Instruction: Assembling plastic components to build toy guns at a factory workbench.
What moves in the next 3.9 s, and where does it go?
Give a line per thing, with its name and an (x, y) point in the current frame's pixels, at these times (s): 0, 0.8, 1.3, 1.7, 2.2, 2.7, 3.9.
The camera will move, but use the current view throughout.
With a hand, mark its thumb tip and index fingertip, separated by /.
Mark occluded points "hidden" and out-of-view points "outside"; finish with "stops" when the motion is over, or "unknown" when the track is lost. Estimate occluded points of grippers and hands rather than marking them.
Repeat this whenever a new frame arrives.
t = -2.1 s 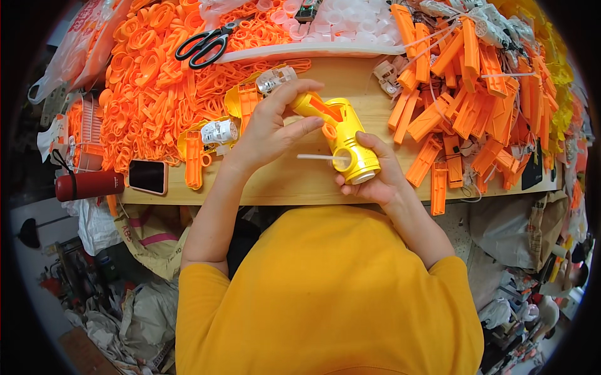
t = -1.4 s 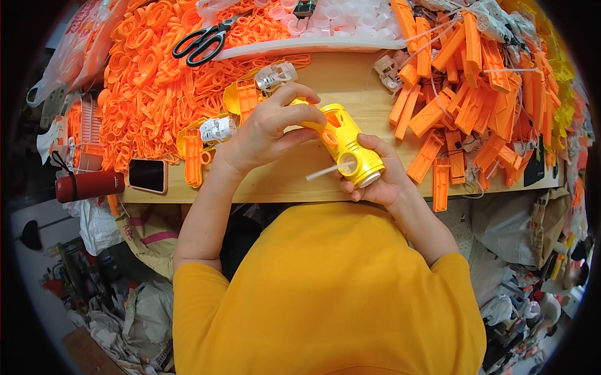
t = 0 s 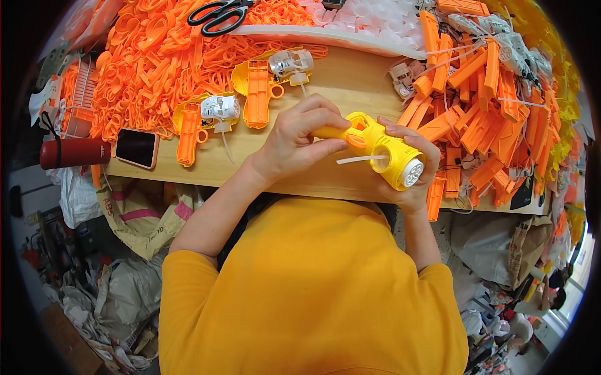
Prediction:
yellow and orange toy gun assembly: (372, 146) (369, 138) (368, 139) (370, 139) (372, 142) (382, 159) (379, 153)
yellow gun shell half: (383, 141) (379, 128) (378, 128) (379, 129) (379, 132) (391, 149) (390, 143)
left hand: (341, 147)/(345, 127) (342, 157)/(335, 134) (344, 162)/(333, 148) (342, 158)/(328, 142) (345, 152)/(345, 132) (352, 165)/(353, 144) (337, 164)/(335, 145)
right hand: (369, 173)/(406, 140) (388, 165)/(405, 113) (392, 161)/(405, 110) (383, 157)/(407, 113) (373, 161)/(403, 115) (365, 172)/(387, 128) (372, 170)/(392, 125)

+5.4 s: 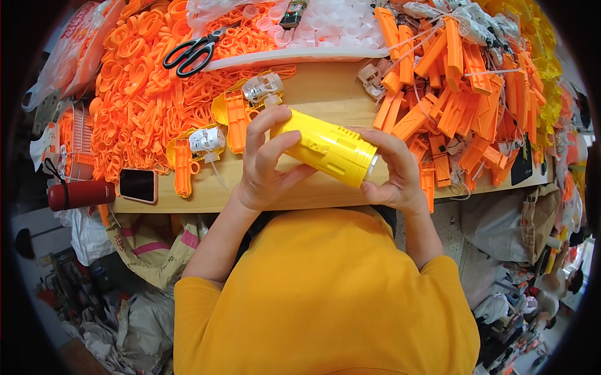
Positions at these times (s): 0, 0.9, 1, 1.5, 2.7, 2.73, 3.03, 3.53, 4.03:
yellow and orange toy gun assembly: (321, 148) (327, 171) (328, 171) (332, 171) (327, 168) (327, 168) (323, 155) (316, 152) (309, 129)
yellow gun shell half: (321, 154) (329, 177) (331, 177) (335, 178) (333, 174) (333, 174) (330, 152) (326, 133) (151, 72)
left hand: (316, 161)/(299, 134) (316, 188)/(309, 160) (317, 189)/(308, 161) (320, 192)/(306, 158) (313, 187)/(287, 155) (313, 187)/(287, 156) (317, 166)/(306, 118) (321, 153)/(346, 110) (166, 65)/(125, 38)
right hand: (358, 183)/(363, 132) (357, 195)/(355, 149) (358, 194)/(356, 149) (363, 190)/(355, 147) (367, 191)/(362, 142) (367, 192)/(361, 142) (364, 159)/(362, 120) (358, 122)/(344, 118) (358, 111)/(342, 113)

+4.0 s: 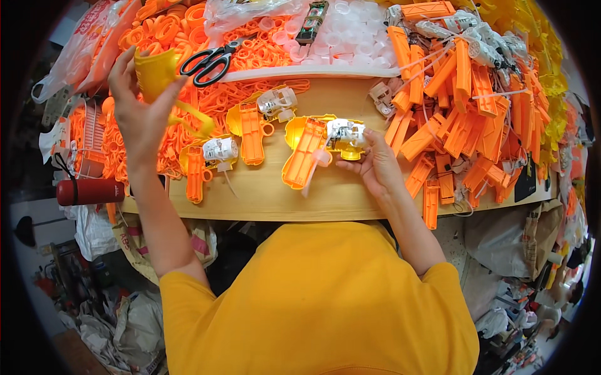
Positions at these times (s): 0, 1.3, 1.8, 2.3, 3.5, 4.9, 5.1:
yellow and orange toy gun assembly: (317, 144) (317, 161) (319, 158) (317, 159) (320, 150) (316, 159) (314, 155)
yellow gun shell half: (163, 82) (150, 103) stops
left hand: (180, 78)/(138, 48) (327, 150)/(331, 138) (333, 161)/(341, 150) (329, 163)/(338, 151) (348, 177)/(341, 168) (315, 12)/outside (315, 35)/(287, 23)
right hand: (366, 128)/(350, 129) (362, 126)/(344, 128) (352, 131)/(336, 135) (348, 132)/(331, 136) (354, 145)/(342, 139) (355, 141)/(344, 134) (355, 137)/(341, 130)

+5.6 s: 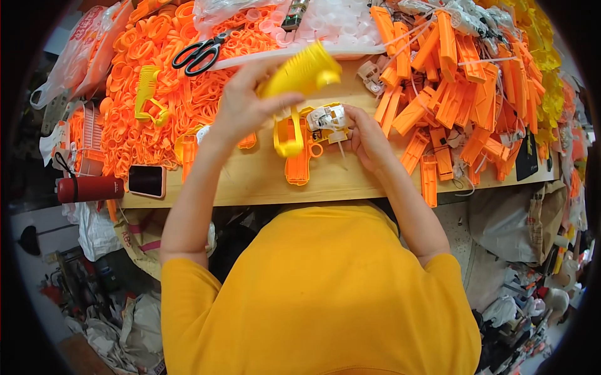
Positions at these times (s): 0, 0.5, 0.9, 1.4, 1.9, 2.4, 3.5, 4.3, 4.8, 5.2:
yellow and orange toy gun assembly: (310, 133) (308, 136) (308, 137) (311, 138) (317, 139) (323, 142) (322, 133) (353, 117) (328, 137) (321, 151)
yellow gun shell half: (299, 82) (312, 123) (312, 124) (316, 124) (319, 144) (323, 150) (334, 137) (361, 124) (339, 137) (330, 149)
left hand: (298, 97)/(286, 65) (311, 143)/(299, 106) (313, 142)/(301, 107) (315, 144)/(304, 107) (261, 104)/(294, 114) (264, 105)/(298, 118) (266, 91)/(273, 103) (333, 127)/(331, 131) (266, 81)/(287, 86) (260, 83)/(286, 110)
right hand: (347, 107)/(331, 108) (347, 106)/(331, 102) (347, 106)/(331, 103) (341, 100)/(325, 105) (340, 147)/(354, 108) (340, 157)/(363, 119) (343, 143)/(313, 143) (354, 144)/(350, 113) (357, 131)/(320, 142) (346, 138)/(299, 161)

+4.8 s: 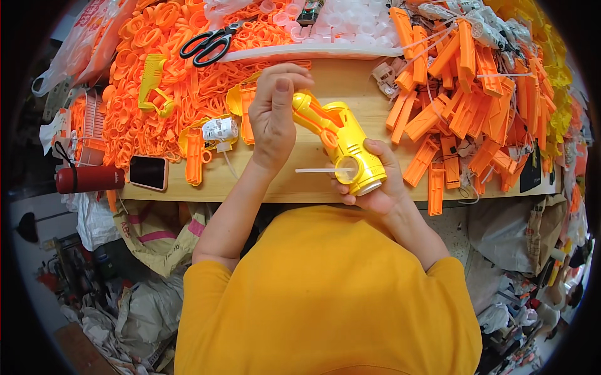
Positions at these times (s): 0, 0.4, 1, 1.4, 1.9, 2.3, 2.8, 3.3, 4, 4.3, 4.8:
yellow and orange toy gun assembly: (342, 141) (334, 154) (350, 135) (354, 135) (368, 124) (370, 126) (368, 122) (353, 130) (360, 128) (357, 125) (337, 149)
yellow gun shell half: (353, 141) (343, 153) (361, 142) (364, 143) (376, 133) (376, 134) (374, 130) (362, 137) (366, 136) (364, 132) (345, 144)
left hand: (283, 78)/(303, 84) (276, 80)/(300, 110) (309, 113)/(313, 119) (338, 140)/(334, 151) (360, 165)/(336, 155) (359, 162)/(342, 170) (351, 149)/(329, 163) (340, 137)/(330, 142) (354, 169)/(331, 167) (343, 162)/(325, 159) (314, 124)/(298, 115)
right hand: (371, 135)/(332, 144) (358, 141)/(309, 161) (371, 130)/(338, 128) (361, 144)/(354, 117) (384, 127)/(351, 116) (384, 134)/(351, 120) (371, 131)/(364, 112) (363, 125)/(346, 124) (367, 129)/(348, 118) (358, 136)/(357, 107) (346, 144)/(326, 144)

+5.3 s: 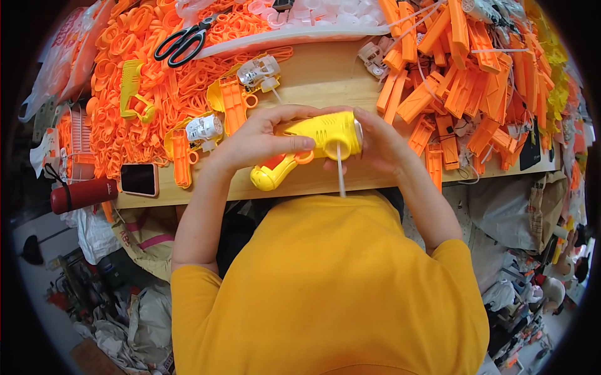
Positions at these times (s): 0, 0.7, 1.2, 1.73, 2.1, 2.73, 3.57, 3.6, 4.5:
yellow and orange toy gun assembly: (308, 142) (320, 156) (324, 156) (321, 153) (327, 152) (329, 141) (355, 150) (358, 151) (370, 147)
yellow gun shell half: (316, 131) (316, 138) (315, 137) (316, 135) (324, 133) (330, 130) (357, 137) (358, 137) (377, 133)
left hand: (311, 142)/(318, 115) (322, 147)/(328, 100) (322, 154)/(324, 105) (324, 147)/(320, 93) (328, 140)/(330, 89) (301, 132)/(306, 96) (334, 165)/(332, 129) (332, 163)/(330, 127) (322, 160)/(316, 130)
right hand: (352, 107)/(321, 116) (333, 142)/(332, 105) (339, 140)/(339, 102) (348, 143)/(343, 93) (351, 154)/(337, 96) (337, 154)/(345, 116) (338, 173)/(352, 113) (340, 173)/(357, 115) (363, 178)/(390, 113)

